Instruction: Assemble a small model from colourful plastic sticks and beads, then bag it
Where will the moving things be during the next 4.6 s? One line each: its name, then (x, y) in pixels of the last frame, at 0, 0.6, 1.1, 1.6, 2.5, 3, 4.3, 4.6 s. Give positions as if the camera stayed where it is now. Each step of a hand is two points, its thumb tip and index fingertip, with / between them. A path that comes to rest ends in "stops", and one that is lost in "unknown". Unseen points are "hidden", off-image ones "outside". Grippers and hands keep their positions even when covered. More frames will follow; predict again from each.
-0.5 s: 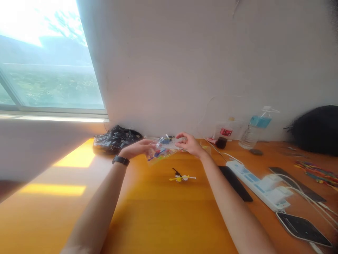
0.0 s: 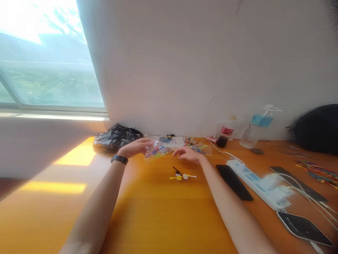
clear plastic zip bag with coloured pieces: (158, 149) (158, 148) (160, 148) (163, 150) (169, 152) (170, 150) (162, 149) (164, 150)
black plastic stick with bead: (177, 171) (178, 162) (176, 142) (173, 138) (165, 145) (165, 146) hidden hidden
yellow plastic stick with bead: (179, 178) (179, 178) (179, 178) (179, 178) (179, 178) (179, 178) (174, 167) (176, 136)
left hand: (154, 144)/(156, 145) (152, 143)/(155, 145) (155, 145)/(159, 145) (159, 146)/(163, 144) (167, 148)/(170, 150) (170, 152)/(175, 147) (162, 153)/(164, 150) (164, 156)/(164, 154)
right hand: (177, 158)/(174, 156) (182, 162)/(179, 161) (180, 139)/(179, 140) (178, 135)/(175, 134) (174, 134)/(170, 131) (173, 136)/(168, 128) (180, 170)/(180, 168) (181, 138)/(182, 140)

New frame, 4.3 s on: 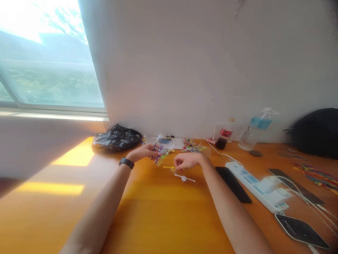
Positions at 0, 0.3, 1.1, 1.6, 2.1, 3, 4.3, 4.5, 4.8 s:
clear plastic zip bag with coloured pieces: (162, 150) (164, 151) (171, 151) (175, 157) (175, 161) (163, 158) (169, 158) stops
yellow plastic stick with bead: (173, 169) (176, 138) (170, 145) (173, 154) hidden hidden hidden hidden hidden
white plastic stick with bead: (184, 178) (184, 178) (184, 178) (184, 178) (184, 178) (179, 143) (172, 149) hidden hidden
left hand: (162, 154)/(163, 151) (163, 157)/(163, 155) (169, 159)/(171, 156) (174, 162)/(174, 160) (174, 160)/(177, 162) (165, 157)/(164, 158) (171, 157)/(175, 155) (172, 160)/(176, 158) (174, 159)/(173, 162)
right hand: (179, 171)/(178, 170) (181, 139)/(181, 142) (177, 137)/(172, 138) (177, 143)/(173, 142) (183, 146)/(176, 144) (186, 144)/(186, 147) (177, 142)/(175, 148) (175, 147)/(173, 152) (176, 148)/(171, 148)

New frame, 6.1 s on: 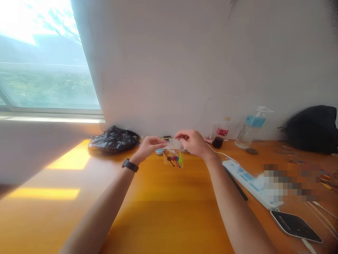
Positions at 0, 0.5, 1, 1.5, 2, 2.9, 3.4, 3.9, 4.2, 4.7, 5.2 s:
clear plastic zip bag with coloured pieces: (174, 153) (162, 154) (171, 164) (167, 156) (162, 155) (167, 154) (165, 152) (167, 153) (165, 152) (169, 151) (168, 151)
red plastic stick with bead: (174, 159) (160, 156) hidden hidden hidden hidden hidden (165, 155) stops
black plastic stick with bead: (169, 159) (155, 154) (165, 167) (161, 164) (156, 156) (162, 155) (159, 155) (161, 155) stops
left hand: (168, 145)/(167, 145) (160, 136)/(160, 139) (158, 136)/(159, 133) (165, 151)/(165, 148) (161, 147)/(161, 145) (164, 151)/(162, 149) (163, 142)/(160, 143) (162, 138)/(162, 134) (161, 135)/(161, 134) (164, 141)/(163, 135) (161, 138)/(160, 136)
right hand: (182, 139)/(175, 140) (173, 144)/(173, 143) (171, 150)/(170, 152) (176, 150)/(175, 151) (172, 149)/(171, 143) (172, 140)/(171, 141) (172, 139)/(171, 139) (175, 135)/(175, 138) (174, 138)/(173, 139) (173, 137)/(174, 131) (177, 136)/(174, 134)

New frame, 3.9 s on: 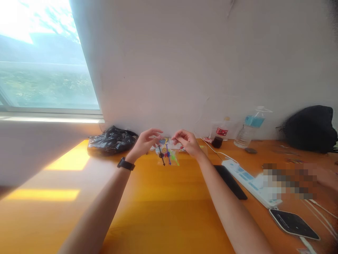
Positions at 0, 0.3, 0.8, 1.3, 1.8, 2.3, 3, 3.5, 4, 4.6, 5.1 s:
clear plastic zip bag with coloured pieces: (167, 152) (166, 152) (170, 151) (169, 151) (169, 150) (168, 147) (164, 151) (165, 149) (165, 148) (167, 171) (183, 139)
black plastic stick with bead: (161, 155) (159, 155) (163, 154) (162, 154) (163, 155) (161, 152) (158, 154) (157, 152) (159, 150) (161, 171) hidden
left hand: (162, 138)/(163, 134) (162, 135)/(161, 134) (164, 141)/(164, 135) (161, 138)/(161, 136) (162, 137)/(161, 131) (162, 137)/(161, 136) (162, 138)/(160, 139) (157, 136)/(159, 135) (167, 140)/(167, 137) (166, 156)/(163, 157) (161, 150)/(162, 157)
right hand: (175, 135)/(175, 138) (175, 138)/(174, 139) (173, 137)/(174, 131) (178, 136)/(175, 134) (173, 133)/(173, 131) (176, 133)/(176, 132) (171, 138)/(172, 136) (175, 135)/(173, 137) (169, 140)/(167, 140) (169, 159)/(172, 162) (189, 138)/(187, 146)

